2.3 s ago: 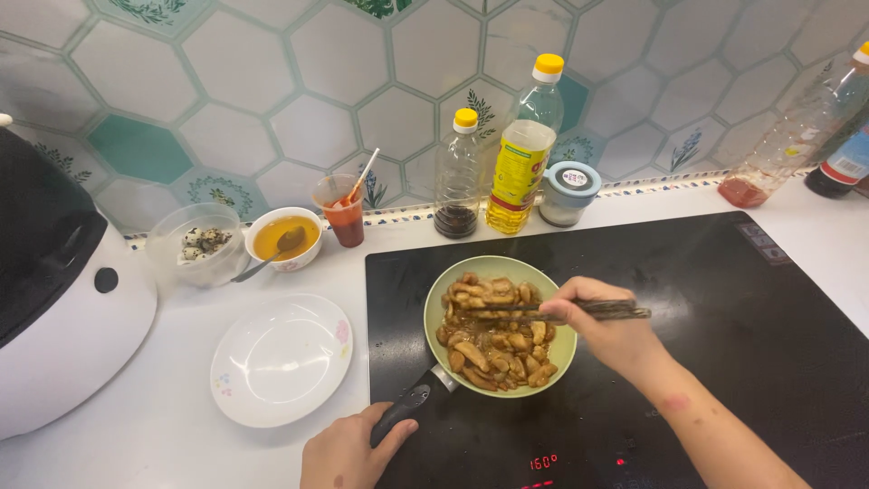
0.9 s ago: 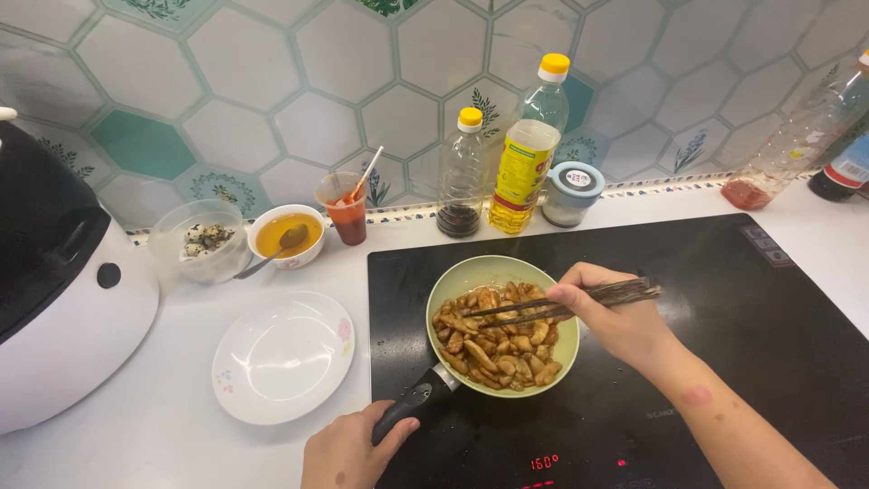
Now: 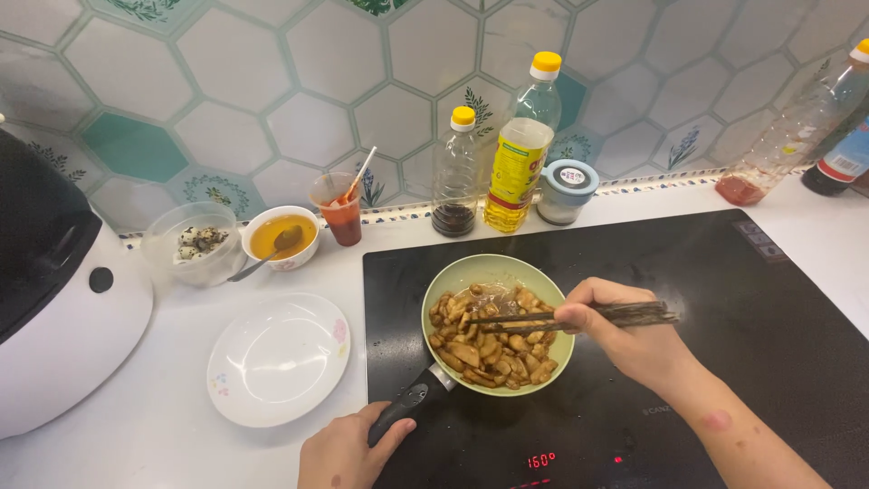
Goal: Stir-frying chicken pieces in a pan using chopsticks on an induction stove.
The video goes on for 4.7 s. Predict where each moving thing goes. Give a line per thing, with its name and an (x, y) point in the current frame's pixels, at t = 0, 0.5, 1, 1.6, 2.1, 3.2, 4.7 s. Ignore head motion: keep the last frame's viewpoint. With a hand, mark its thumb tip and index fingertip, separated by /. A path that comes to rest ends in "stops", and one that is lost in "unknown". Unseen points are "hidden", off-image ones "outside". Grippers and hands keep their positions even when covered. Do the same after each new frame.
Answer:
pair of dark wooden chopsticks: (573, 319) (619, 293) (571, 358) (584, 304) (563, 328) (573, 290) (620, 297)
right hand: (565, 312)/(563, 320) (602, 281)/(604, 289) (555, 357)/(564, 353) (573, 296)/(583, 305) (555, 328)/(559, 328) (554, 286)/(559, 290) (604, 278)/(612, 296)

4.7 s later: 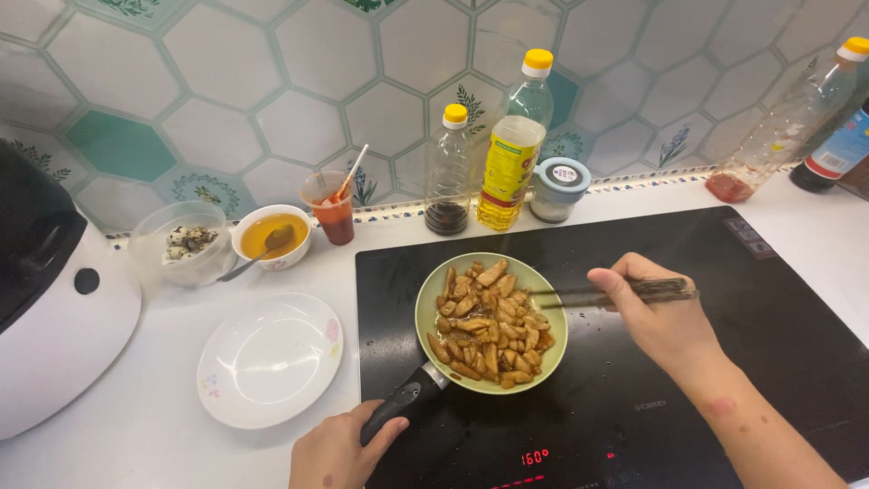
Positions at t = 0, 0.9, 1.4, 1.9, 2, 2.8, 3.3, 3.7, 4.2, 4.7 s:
pair of dark wooden chopsticks: (611, 293) (591, 280) (595, 292) (585, 274) (571, 268) (563, 278) (574, 297) (564, 307) (590, 298) (602, 288)
right hand: (595, 275)/(603, 293) (581, 275)/(580, 281) (583, 275)/(586, 287) (576, 267)/(574, 270) (559, 263)/(558, 266) (555, 266)/(551, 272) (560, 285)/(559, 295) (550, 309)/(549, 309) (580, 287)/(576, 295) (596, 278)/(593, 284)

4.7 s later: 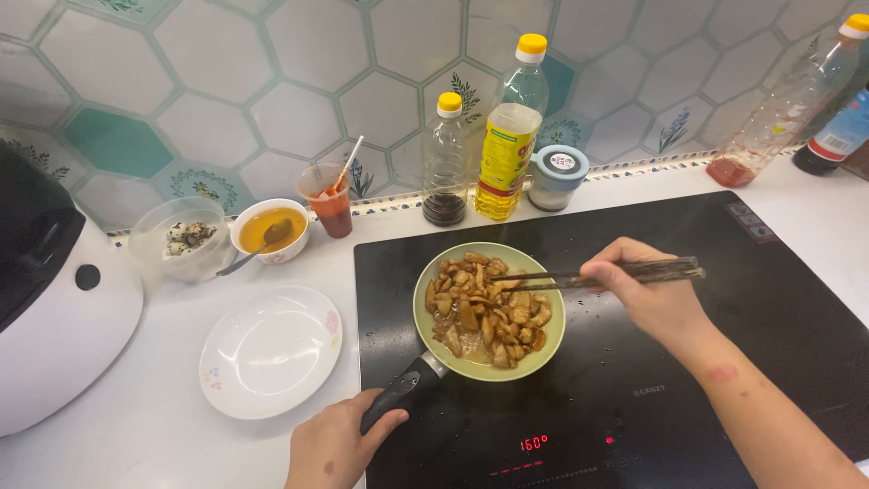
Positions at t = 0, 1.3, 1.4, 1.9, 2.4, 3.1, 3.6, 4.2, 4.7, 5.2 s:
pair of dark wooden chopsticks: (597, 276) (567, 257) (565, 269) (569, 303) (531, 274) (589, 258) (537, 311) (567, 272) (539, 354) (570, 269)
left hand: (403, 416)/(385, 396) (403, 415)/(385, 401) (403, 415)/(385, 398) (404, 415)/(386, 399) (486, 442)/(480, 417) (431, 431)/(418, 390) (395, 413)/(370, 416) stops
right hand: (591, 266)/(588, 272) (557, 248)/(562, 256) (555, 258)/(562, 267) (559, 290)/(561, 301) (519, 261)/(519, 273) (596, 241)/(593, 249) (538, 286)/(538, 300) (570, 264)/(567, 268) (528, 369)/(536, 359) (574, 259)/(569, 264)

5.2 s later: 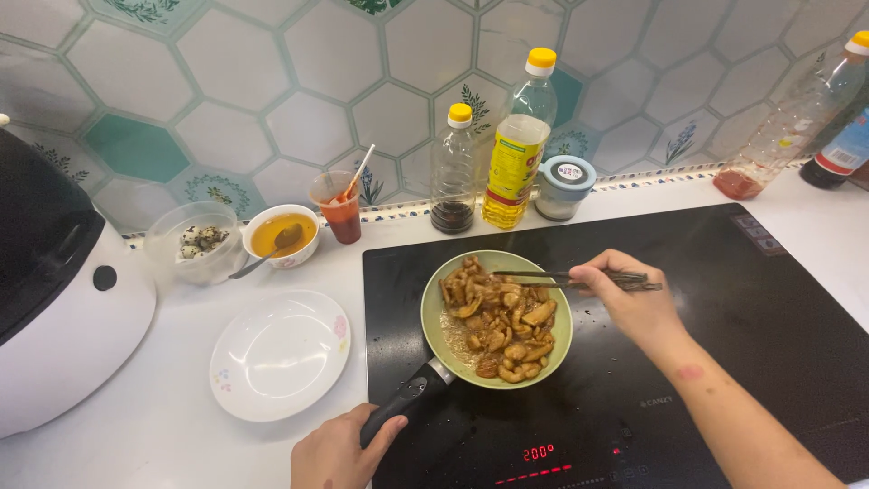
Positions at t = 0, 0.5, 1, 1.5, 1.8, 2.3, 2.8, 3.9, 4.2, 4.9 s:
pair of dark wooden chopsticks: (578, 280) (513, 322) (569, 282) (530, 350) (599, 279) (608, 309) (618, 289) (596, 269) (599, 295) (594, 271)
browned chicken pieces: (500, 321) (486, 334) (498, 327) (489, 329) (500, 321) (491, 331) (498, 321) (492, 313) (488, 325) (494, 317)
right hand: (583, 270)/(578, 275) (510, 314)/(513, 321) (574, 266)/(574, 276) (525, 350)/(532, 349) (592, 280)/(589, 282) (605, 282)/(600, 298) (612, 282)/(610, 289) (594, 268)/(596, 270) (594, 282)/(601, 290) (591, 264)/(592, 270)

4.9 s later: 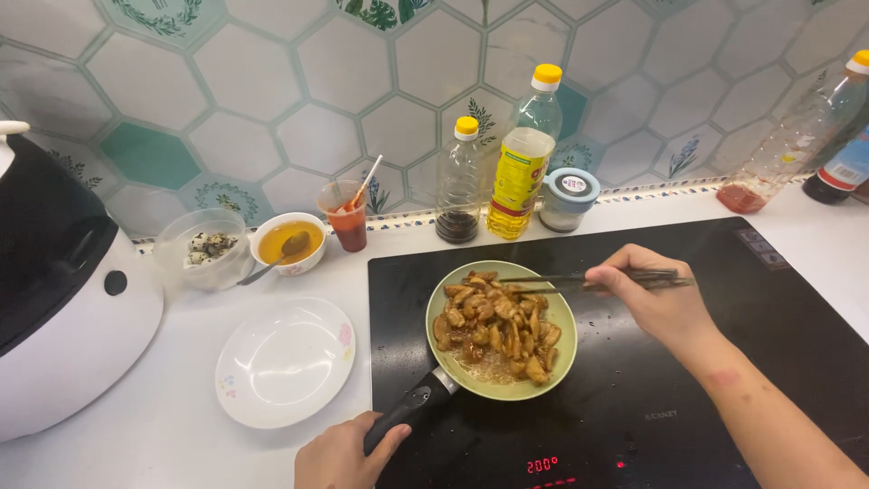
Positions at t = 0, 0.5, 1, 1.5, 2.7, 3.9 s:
pair of dark wooden chopsticks: (597, 281) (565, 306) (585, 271) (545, 318) (561, 300) (596, 282)
right hand: (595, 274)/(595, 280) (564, 277)/(564, 297) (575, 259)/(572, 265) (545, 287)/(546, 306) (556, 295)/(554, 300) (592, 280)/(595, 283)

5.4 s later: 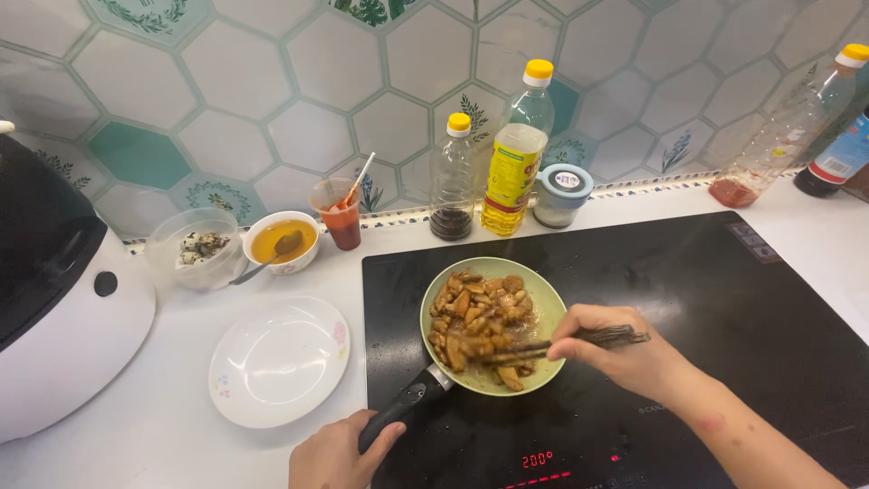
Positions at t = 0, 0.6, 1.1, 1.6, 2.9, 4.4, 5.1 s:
pair of dark wooden chopsticks: (561, 346) (541, 284) (538, 323) (571, 299) (560, 289) (558, 315) (559, 352)
right hand: (557, 355)/(562, 352) (537, 276)/(542, 282) (529, 318)/(531, 322) (561, 287)/(567, 295) (559, 276)/(561, 283) (553, 320)/(556, 324) (560, 343)/(563, 351)

